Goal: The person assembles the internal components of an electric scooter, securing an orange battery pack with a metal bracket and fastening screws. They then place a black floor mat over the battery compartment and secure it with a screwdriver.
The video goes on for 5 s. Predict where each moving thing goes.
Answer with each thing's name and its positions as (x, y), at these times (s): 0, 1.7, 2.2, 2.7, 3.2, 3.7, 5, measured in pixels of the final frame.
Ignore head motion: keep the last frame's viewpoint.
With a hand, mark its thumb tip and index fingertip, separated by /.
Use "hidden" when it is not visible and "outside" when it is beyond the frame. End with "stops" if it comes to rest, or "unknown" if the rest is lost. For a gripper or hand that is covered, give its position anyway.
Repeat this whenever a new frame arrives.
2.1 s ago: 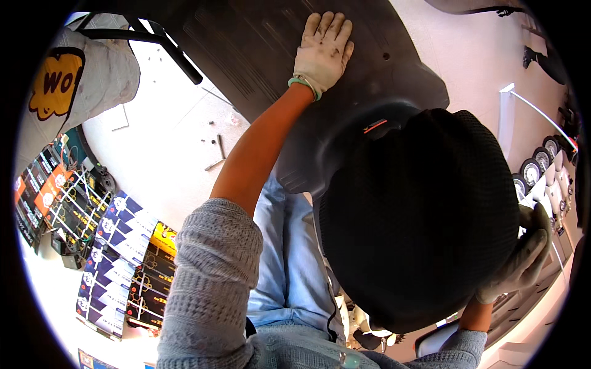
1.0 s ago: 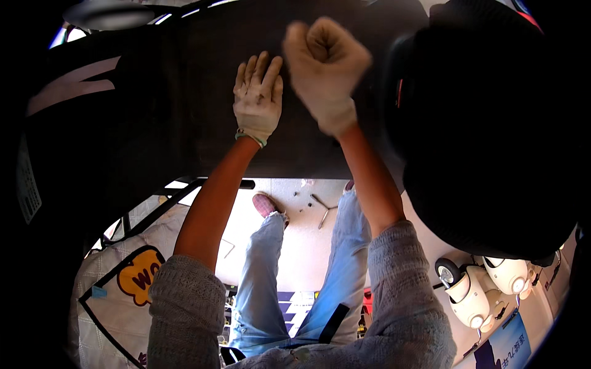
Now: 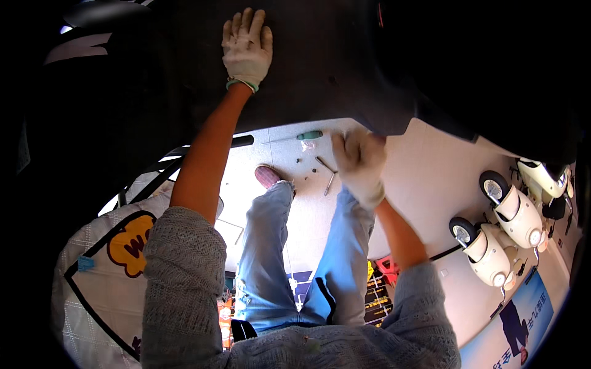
green-handled screwdriver: (299, 137) (299, 137) (299, 137) (302, 135) (351, 203) (404, 249) (378, 151)
small metal screw: hidden (307, 179) hidden hidden hidden (328, 154) (325, 97)
right hand: (335, 134)/(352, 158) (316, 174)/(315, 171) (297, 181)/(299, 177) (319, 138)/(317, 127) (370, 217)/(366, 203) (427, 268)/(411, 247) (374, 204)/(392, 172)

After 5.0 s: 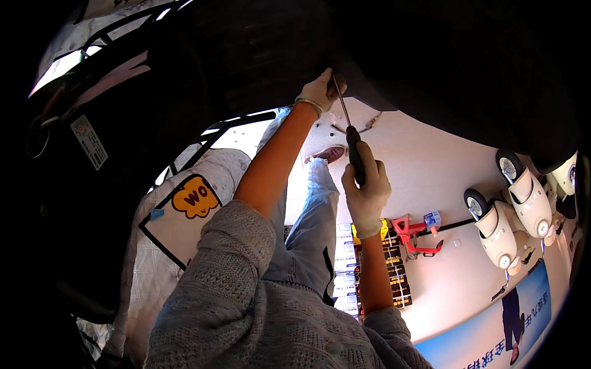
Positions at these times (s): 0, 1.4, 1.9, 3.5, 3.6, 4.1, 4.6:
green-handled screwdriver: (351, 131) (350, 106) (345, 95) (347, 108) (358, 114) hidden hidden
left hand: (327, 70)/(335, 74) (347, 109)/(361, 105) (342, 102)/(353, 99) (277, 83)/(268, 82) (178, 154)/(164, 162) (120, 156)/(122, 157) (125, 155)/(127, 155)
right hand: (353, 167)/(364, 145) (345, 118)/(359, 95) (344, 109)/(357, 90) (347, 94)/(334, 75) (345, 96)/(330, 76) (328, 78)/(332, 73) (327, 88)/(327, 82)

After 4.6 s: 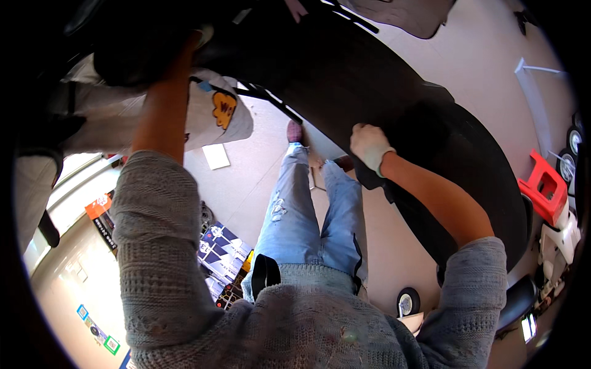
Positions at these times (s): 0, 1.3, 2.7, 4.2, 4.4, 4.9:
green-handled screwdriver: hidden hidden (444, 111) (435, 88) (434, 88) (423, 79)
small metal screw: hidden hidden (369, 76) (403, 88) (405, 89) hidden
left hand: (218, 30)/(214, 31) (277, 100)/(282, 100) (358, 74)/(374, 72) (413, 98)/(410, 97) (413, 99)/(411, 97) (417, 78)/(427, 80)
right hand: (358, 137)/(360, 136) (349, 147)/(358, 153) (469, 128)/(464, 124) (446, 95)/(451, 94) (446, 94)/(451, 94) (423, 86)/(421, 83)

